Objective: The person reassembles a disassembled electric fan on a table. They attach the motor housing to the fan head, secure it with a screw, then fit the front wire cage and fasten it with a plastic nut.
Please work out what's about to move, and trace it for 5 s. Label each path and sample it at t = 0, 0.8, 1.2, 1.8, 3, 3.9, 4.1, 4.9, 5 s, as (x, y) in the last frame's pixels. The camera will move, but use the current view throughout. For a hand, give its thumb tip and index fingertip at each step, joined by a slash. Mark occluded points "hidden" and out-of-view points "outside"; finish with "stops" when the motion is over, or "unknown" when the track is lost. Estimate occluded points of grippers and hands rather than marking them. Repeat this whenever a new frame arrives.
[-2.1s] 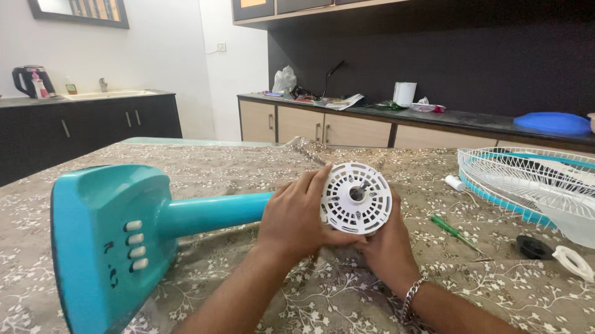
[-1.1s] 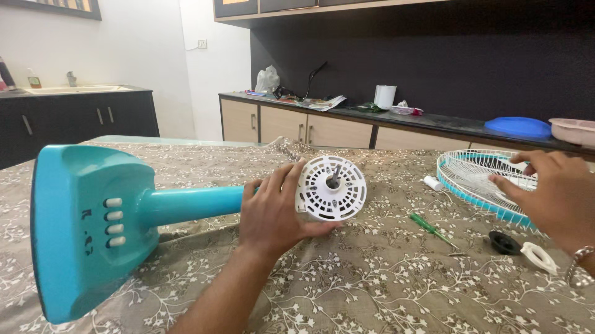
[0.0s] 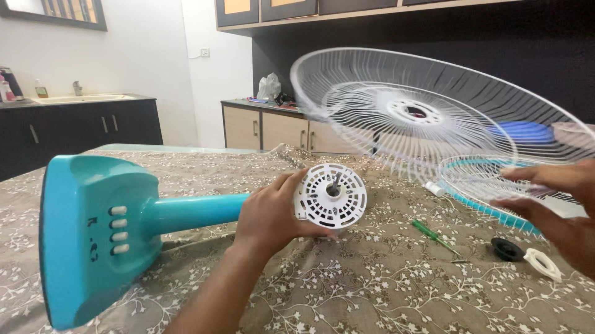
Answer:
teal fan body with white motor housing: (184, 212) (189, 207) (184, 208) (190, 209) (213, 207) (211, 206) (210, 206) (203, 208) (204, 207)
white wire fan cage: (418, 115) (344, 186) (335, 193) (327, 194) (329, 194) (331, 188) (331, 191) (327, 188) (328, 187)
left hand: (333, 242)/(302, 171) (276, 172)/(295, 173) (279, 172)/(296, 175) (299, 199)/(297, 182) (203, 181)/(203, 157) (205, 209)/(193, 188) (212, 211)/(191, 188) (220, 216)/(191, 197) (217, 218)/(191, 201)
right hand: (503, 210)/(507, 180) (461, 324)/(469, 316) (436, 306)/(425, 260) (331, 187)/(328, 177) (336, 177)/(330, 170) (337, 175)/(333, 169) (334, 173)/(329, 167) (329, 174)/(325, 167) (328, 175)/(326, 167)

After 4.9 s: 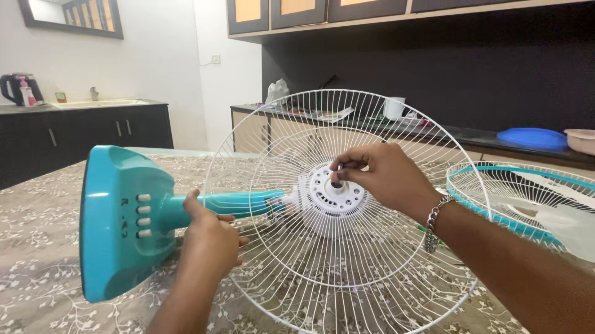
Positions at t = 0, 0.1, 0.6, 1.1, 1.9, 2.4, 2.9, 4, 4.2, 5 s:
teal fan body with white motor housing: (218, 206) (219, 205) (205, 209) (202, 208) (203, 208) (203, 214) stops
white wire fan cage: (337, 188) (337, 187) (341, 194) (343, 194) (348, 196) (350, 198) (351, 196) stops
white plastic ring nut: (547, 263) (547, 263) (547, 263) (547, 263) (547, 263) (547, 263) (547, 263) (562, 231) (535, 138) (363, 180)
left hand: (233, 214)/(206, 196) (230, 216)/(205, 200) (329, 193)/(319, 170) (341, 187)/(338, 181) (345, 185)/(346, 184) (351, 187)/(352, 186) (350, 183)/(350, 185) (349, 183)/(351, 184) (350, 183)/(350, 184) (341, 181)/(341, 146)
right hand: (338, 176)/(334, 168) (337, 177)/(335, 169) (339, 178)/(345, 167) (368, 168)/(373, 165) (449, 158)/(442, 157) (511, 123)/(465, 145) (500, 239)/(511, 226) (551, 227)/(542, 207) (548, 147)/(554, 128) (354, 168)/(353, 163)

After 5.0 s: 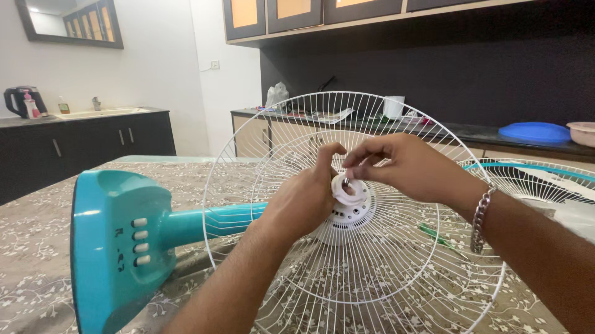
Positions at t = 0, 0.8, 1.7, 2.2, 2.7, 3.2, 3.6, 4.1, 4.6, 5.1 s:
left hand: (336, 187)/(335, 152) (363, 202)/(338, 180) (343, 216)/(347, 186) (358, 215)/(343, 172) (346, 205)/(348, 163) (344, 210)/(351, 162) (344, 209)/(353, 167) (354, 186)/(349, 180) (356, 189)/(351, 179) (354, 181)/(347, 176)
right hand: (348, 174)/(348, 169) (352, 177)/(347, 170) (351, 175)/(347, 171) (353, 175)/(349, 171) (354, 174)/(347, 169) (354, 174)/(347, 169) (352, 175)/(346, 170) (404, 154)/(425, 128) (436, 158)/(443, 158) (427, 145)/(438, 130)

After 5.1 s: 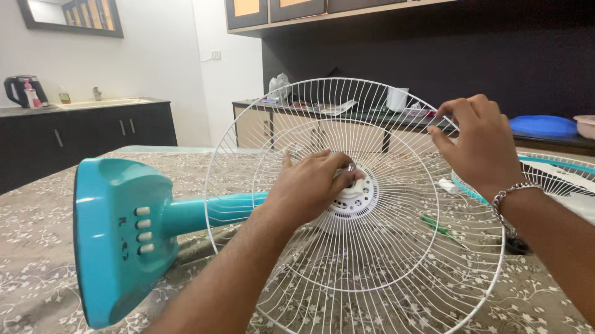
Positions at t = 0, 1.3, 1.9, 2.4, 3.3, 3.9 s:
left hand: (355, 170)/(347, 166) (359, 173)/(329, 121) stops
right hand: (430, 133)/(442, 118) (345, 202)/(351, 160) (337, 202)/(348, 156) (344, 196)/(367, 168) (346, 193)/(363, 174) (342, 198)/(373, 189)

